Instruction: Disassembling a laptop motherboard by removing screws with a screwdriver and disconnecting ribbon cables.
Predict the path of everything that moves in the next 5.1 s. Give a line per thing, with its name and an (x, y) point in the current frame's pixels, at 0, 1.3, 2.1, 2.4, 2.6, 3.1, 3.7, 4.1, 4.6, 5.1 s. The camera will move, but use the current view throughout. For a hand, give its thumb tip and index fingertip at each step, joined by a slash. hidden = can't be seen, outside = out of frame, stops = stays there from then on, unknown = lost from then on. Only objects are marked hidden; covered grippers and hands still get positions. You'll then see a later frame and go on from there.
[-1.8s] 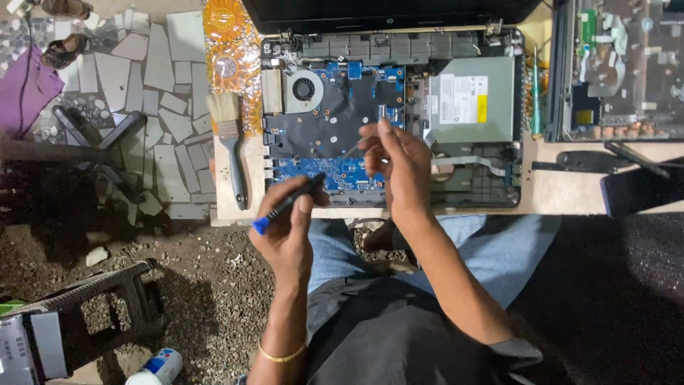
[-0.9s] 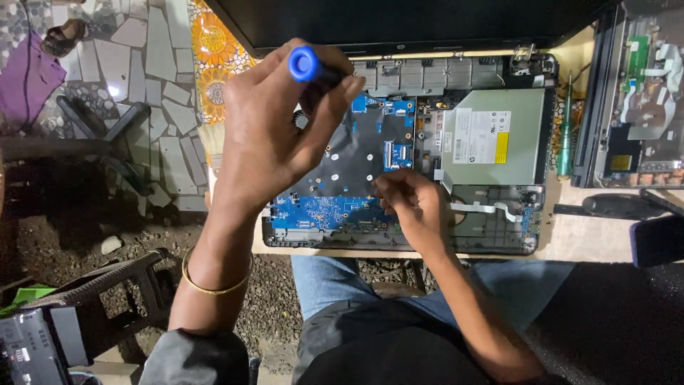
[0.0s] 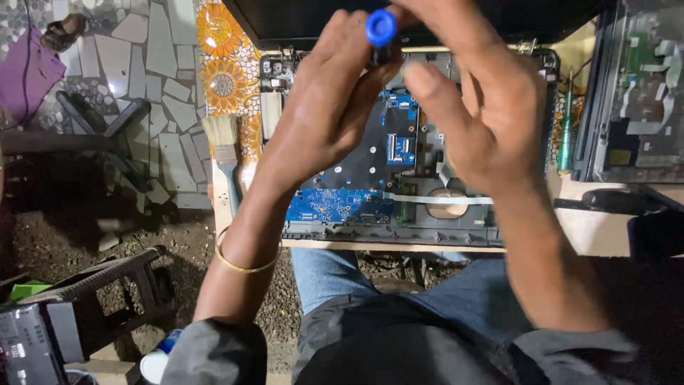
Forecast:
black screwdriver with blue cap: (382, 45) (382, 24) (416, 74) (413, 69) (409, 89) (399, 83) (365, 104) (397, 73) (390, 77) (378, 84)
left hand: (395, 68)/(409, 36) (389, 45)/(390, 34) (414, 85)/(427, 87) (428, 84)/(427, 49) (409, 105)/(421, 54) (397, 111)/(387, 43) (348, 96)/(367, 110) (407, 99)/(408, 72) (392, 110)/(392, 71) (371, 93)/(387, 101)
right hand: (409, 73)/outside outside (436, 56)/(419, 54) (413, 46)/(400, 41) (418, 76)/(377, 82) (377, 98)/(368, 96) (346, 120)/(333, 110) (409, 65)/(384, 52) (380, 83)/(402, 62) (382, 88)/(370, 58)

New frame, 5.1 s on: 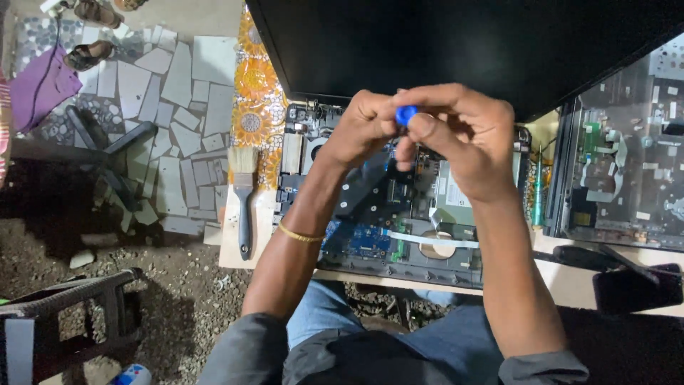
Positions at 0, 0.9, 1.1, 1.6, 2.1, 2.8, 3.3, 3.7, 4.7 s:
black screwdriver with blue cap: (404, 121) (446, 123) (368, 129) (243, 251) (266, 242) (281, 259) (321, 292) (323, 288) (367, 303)
left hand: (396, 128)/(405, 136) (440, 140)/(451, 126) (389, 147)/(393, 123) (216, 257)/(225, 256) (239, 250)/(242, 247) (255, 270)/(258, 260) (289, 308)/(291, 292) (291, 301)/(295, 288) (358, 324)/(357, 312)
right hand: (410, 124)/(403, 100) (450, 127)/(486, 118) (540, 203)/(548, 186) (567, 274)/(580, 264) (529, 263)/(540, 251) (538, 240)/(547, 233) (464, 229)/(467, 219) (456, 231)/(457, 226) (472, 208)/(461, 200)

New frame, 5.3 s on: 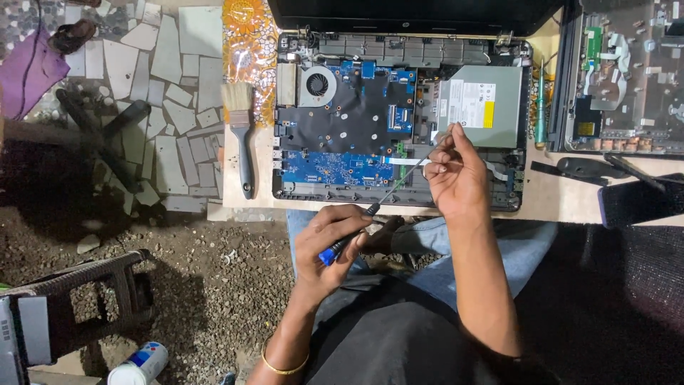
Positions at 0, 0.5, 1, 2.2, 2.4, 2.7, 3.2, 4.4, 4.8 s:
black screwdriver with blue cap: (371, 212) (361, 208) (360, 207) (369, 211) (378, 214) (381, 215) (332, 161) (386, 7) (395, 5)
left hand: (365, 233)/(369, 223) (357, 226)/(359, 214) (356, 226)/(358, 214) (365, 230)/(368, 218) (375, 233)/(378, 224) (382, 229)/(384, 217) (348, 157)/(346, 141) (421, 14)/(409, 21) (428, 8)/(412, 17)
right hand: (462, 125)/(452, 127) (467, 125)/(448, 123) (463, 127)/(447, 123) (464, 125)/(451, 121) (465, 127)/(453, 123) (462, 124)/(452, 122) (431, 141)/(417, 141) (383, 173)/(382, 158) (382, 169)/(382, 156)

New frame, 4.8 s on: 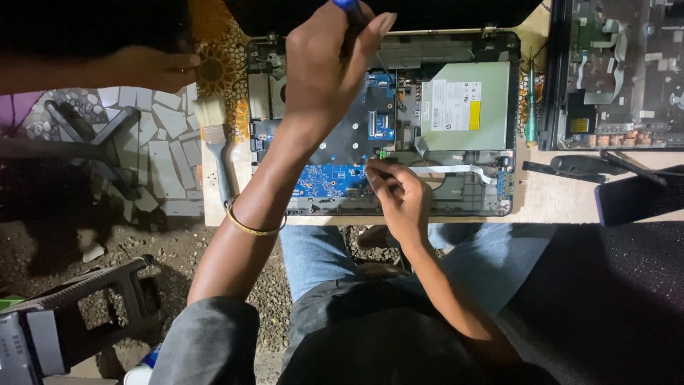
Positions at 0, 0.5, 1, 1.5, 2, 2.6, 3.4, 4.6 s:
black screwdriver with blue cap: (353, 17) (400, 14) outside outside outside outside (393, 6) outside
left hand: (388, 19)/(375, 28) (410, 40)/outside (420, 27)/outside (420, 10)/outside (406, 22)/outside (417, 15)/outside (390, 23)/outside (400, 27)/(408, 19)
right hand: (369, 178)/(369, 164) (440, 80)/(439, 48) outside outside outside outside outside outside

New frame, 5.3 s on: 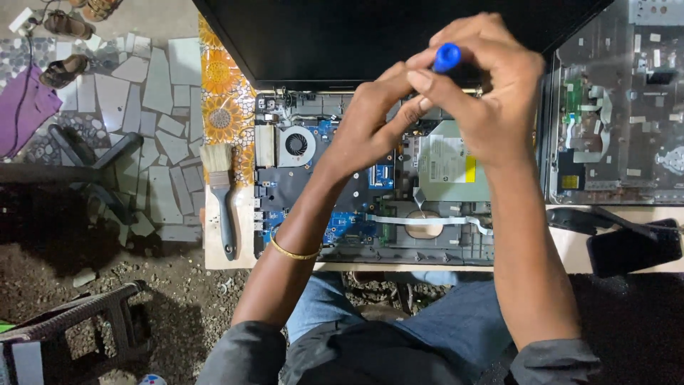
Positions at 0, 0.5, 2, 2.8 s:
right hand: (413, 78)/(418, 64) (426, 70)/(429, 48) (428, 74)/(434, 55) (440, 90)/(460, 56)

